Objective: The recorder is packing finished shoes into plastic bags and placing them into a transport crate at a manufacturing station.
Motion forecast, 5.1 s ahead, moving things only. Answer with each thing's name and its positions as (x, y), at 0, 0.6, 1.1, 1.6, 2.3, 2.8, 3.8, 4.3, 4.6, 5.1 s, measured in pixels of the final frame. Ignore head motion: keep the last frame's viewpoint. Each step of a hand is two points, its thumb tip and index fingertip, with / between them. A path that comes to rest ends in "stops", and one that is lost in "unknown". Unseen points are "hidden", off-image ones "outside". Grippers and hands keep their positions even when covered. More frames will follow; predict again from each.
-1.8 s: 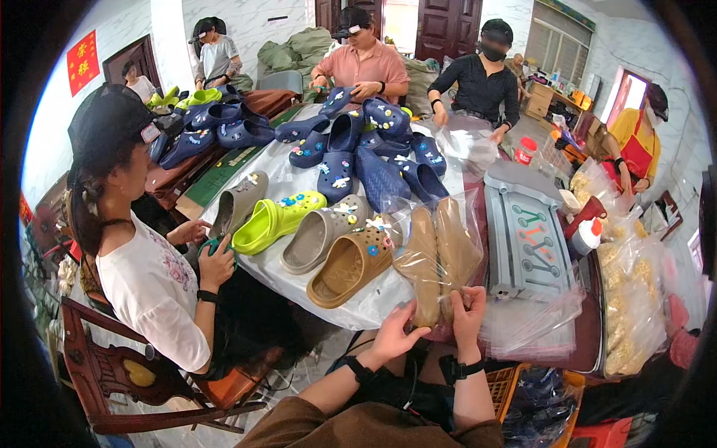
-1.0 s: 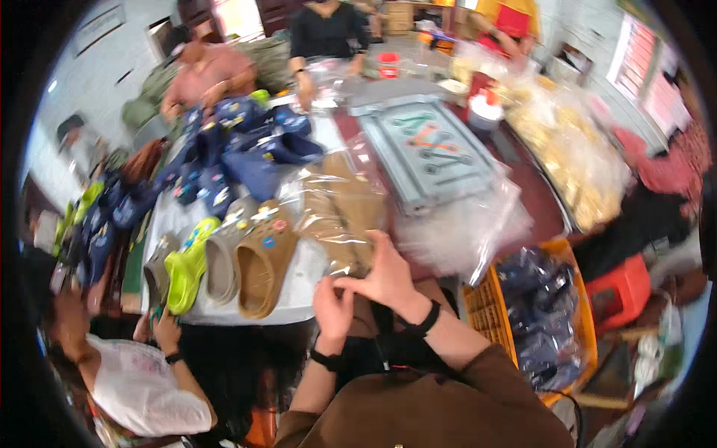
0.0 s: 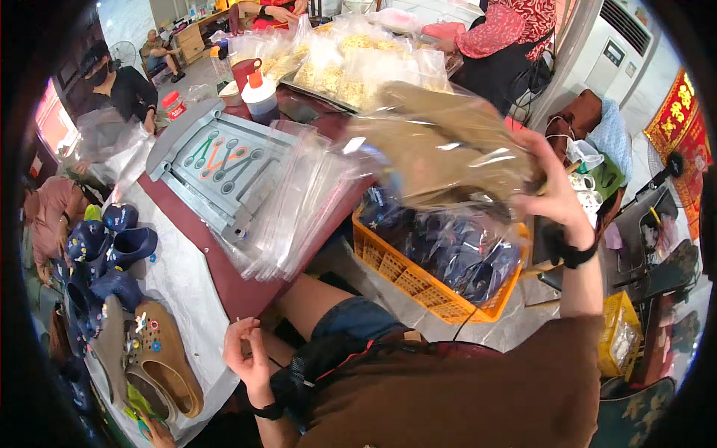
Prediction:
bagged pair of brown clogs: (446, 148) (487, 216) (494, 214) (489, 226) stops
clear plastic bag: hidden hidden hidden hidden (296, 204) (294, 208) (231, 333) (170, 344) (197, 361) (149, 342)
left hand: (253, 330)/(252, 323) (268, 325)/(270, 323) (286, 318)/(288, 313) (287, 285)/(271, 264) (318, 265)/(300, 231) (314, 252)/(285, 222) (188, 360)/(186, 331) (185, 349)/(151, 333) (170, 361)/(138, 346) (157, 372)/(146, 363)
right hand: (515, 203)/(513, 137) (484, 228)/(499, 214) (484, 237)/(507, 228) (312, 214)/(290, 192) (277, 190)/(261, 187) (320, 170)/(325, 165) (285, 353)/(281, 355) (266, 357)/(252, 350) (244, 314)/(265, 350) (245, 360)/(248, 358)

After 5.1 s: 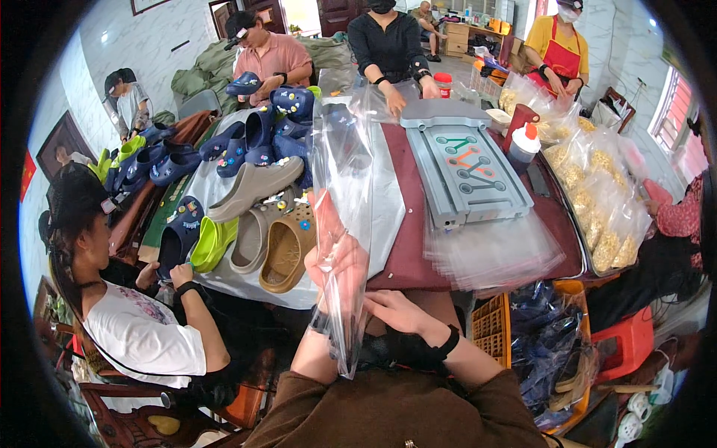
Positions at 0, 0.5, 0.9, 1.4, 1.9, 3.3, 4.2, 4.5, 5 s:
clear plastic bag: (342, 224) (355, 236) (371, 226) (354, 225) (364, 227) (374, 233) (357, 229) (356, 228) (353, 216)
left hand: (319, 245)/(317, 231) (316, 234)/(302, 200) (360, 258)/(355, 233) (398, 278)/(397, 262) (396, 276)/(398, 260) (368, 254)/(372, 249) (400, 281)/(399, 263) (398, 278)/(397, 260) (407, 284)/(403, 260)
right hand: (362, 302)/(358, 302) (428, 264)/(420, 261) (439, 255)/(433, 252) (401, 276)/(407, 266) (413, 260)/(415, 270) (420, 268)/(426, 258) (321, 299)/(310, 267) (297, 310)/(275, 277) (239, 246)/(229, 211)

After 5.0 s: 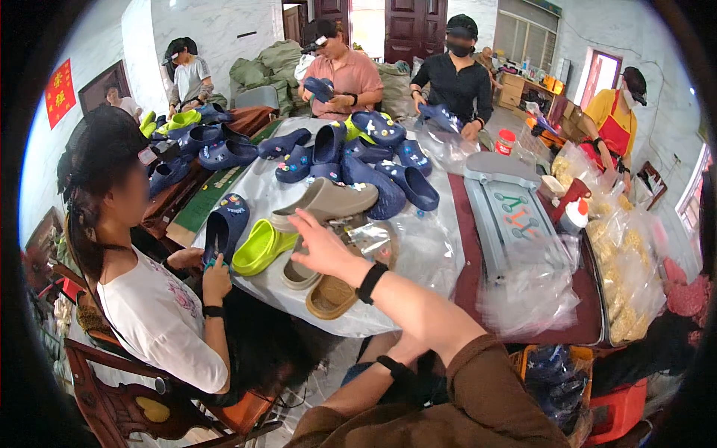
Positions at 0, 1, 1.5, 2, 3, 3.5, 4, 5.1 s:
clear plastic bag: (409, 255) (429, 257) (427, 265) (432, 268) (431, 270) (436, 245) (422, 281) (428, 288)
grey clog with charms: (327, 202) (463, 308) (483, 319) (474, 347) (485, 319) (449, 275) (442, 303) (451, 312)
left hand: (447, 329)/(447, 306) (467, 329)/(480, 304) (438, 312)/(449, 301) (439, 296)/(444, 285) (474, 306)/(487, 285) (474, 323)/(492, 301) (423, 329)/(375, 291) (434, 364)/(429, 321)
right hand: (296, 261)/(292, 222) (487, 354)/(498, 322) (500, 362)/(508, 349) (511, 380)/(520, 365) (478, 366)/(499, 357) (449, 334)/(463, 318) (466, 332)/(461, 325) (459, 341)/(455, 323)

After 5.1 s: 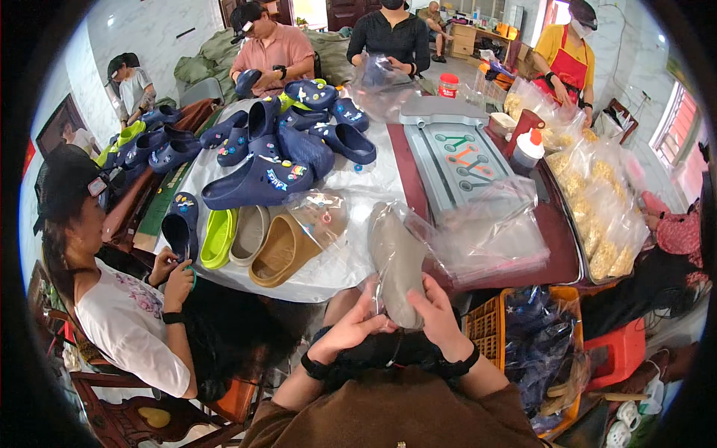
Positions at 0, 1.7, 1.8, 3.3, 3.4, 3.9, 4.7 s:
clear plastic bag: (367, 241) (385, 236) (384, 236) (385, 233) (387, 231) stops
grey clog with charms: (397, 263) (409, 226) stops
grey clog with charms: (251, 233) (251, 233) (251, 233) (251, 233) (251, 233) (269, 205) (278, 206)
navy clog with lettering and charms: (259, 184) (259, 184) (259, 184) (265, 147) (274, 146) (255, 154) (255, 154)
left hand: (388, 321)/(377, 276) (363, 301)/(341, 258) (370, 299)/(347, 254) (255, 181)/(243, 169) (269, 171)/(258, 158) (268, 219)/(242, 205) (278, 205)/(278, 218)
right hand: (407, 294)/(403, 274) (403, 255)/(409, 242) (403, 256)/(408, 244) (418, 251)/(421, 242) stops

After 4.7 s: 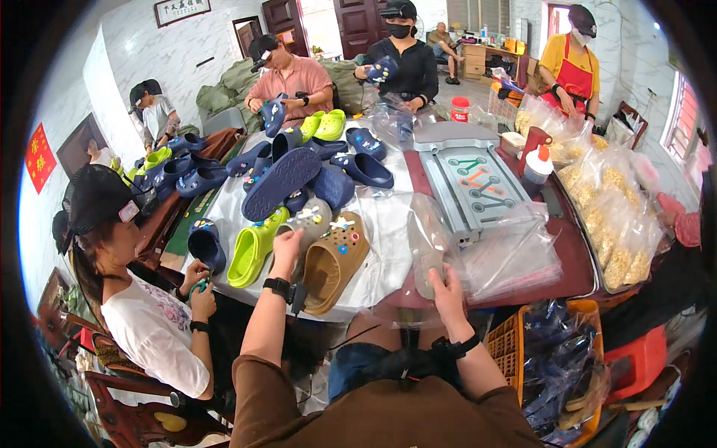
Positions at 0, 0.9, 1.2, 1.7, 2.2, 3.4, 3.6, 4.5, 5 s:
clear plastic bag: (409, 252) (404, 253) (416, 249) (405, 235) (392, 231) (400, 243) (398, 241) (396, 244) (393, 246)
grey clog with charms: (429, 244) (423, 244) (427, 247) (411, 229) (411, 236) stops
grey clog with charms: (304, 230) (339, 265) (348, 257) (431, 272) (444, 264) (451, 325) (453, 316) (431, 288) (397, 262)
left hand: (304, 230)/(303, 242) (320, 264)/(329, 261) (328, 255)/(337, 255) (405, 267)/(423, 262) (428, 268)/(443, 266) (384, 270)/(383, 257) (387, 270)/(385, 257) (388, 279)/(391, 263) (401, 289)/(406, 273)
right hand: (432, 270)/(435, 263) (435, 271)/(438, 264) (436, 272)/(441, 264) (450, 293)/(455, 277) (440, 329)/(474, 283) (514, 347)/(495, 332) (515, 347)/(496, 327) (473, 325)/(475, 293) (436, 301)/(439, 271)

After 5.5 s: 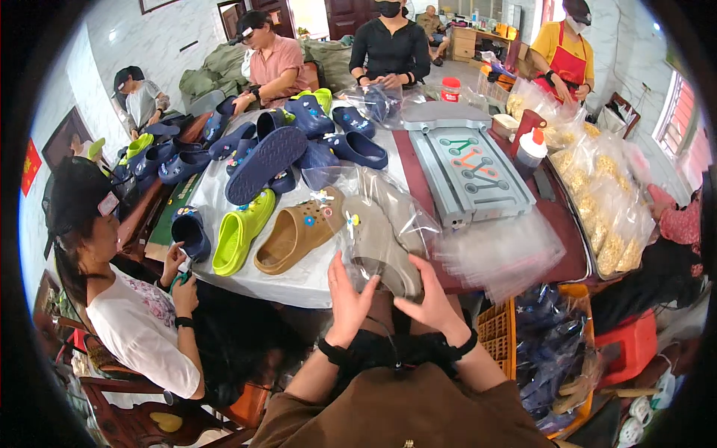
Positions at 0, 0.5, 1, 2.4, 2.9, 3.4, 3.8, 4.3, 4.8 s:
clear plastic bag: (375, 227) (372, 222) (373, 232) (399, 218) (397, 224) (391, 224) (400, 231) (390, 220) (515, 264)
grey clog with charms: (401, 215) (401, 215) (397, 223) (419, 219) (421, 222) (411, 220) (422, 228) (405, 213) (530, 248)
grey clog with charms: (378, 246) (370, 235) (368, 245) (384, 225) (383, 233) (376, 230) (376, 235) (370, 226) (487, 269)
left hand: (371, 279)/(337, 251) (363, 290)/(350, 266) (362, 292)/(359, 269) (362, 252)/(367, 240) (379, 285)/(354, 254) (369, 293)/(357, 266) (381, 295)/(342, 252) (382, 307)/(382, 278) (362, 298)/(366, 300)
right hand: (402, 295)/(416, 256) (385, 287)/(399, 250) (383, 309)/(410, 244) (396, 289)/(388, 258) (391, 287)/(418, 246) (388, 280)/(414, 243) (414, 289)/(426, 277) (379, 270)/(404, 225) (540, 322)/(556, 272)

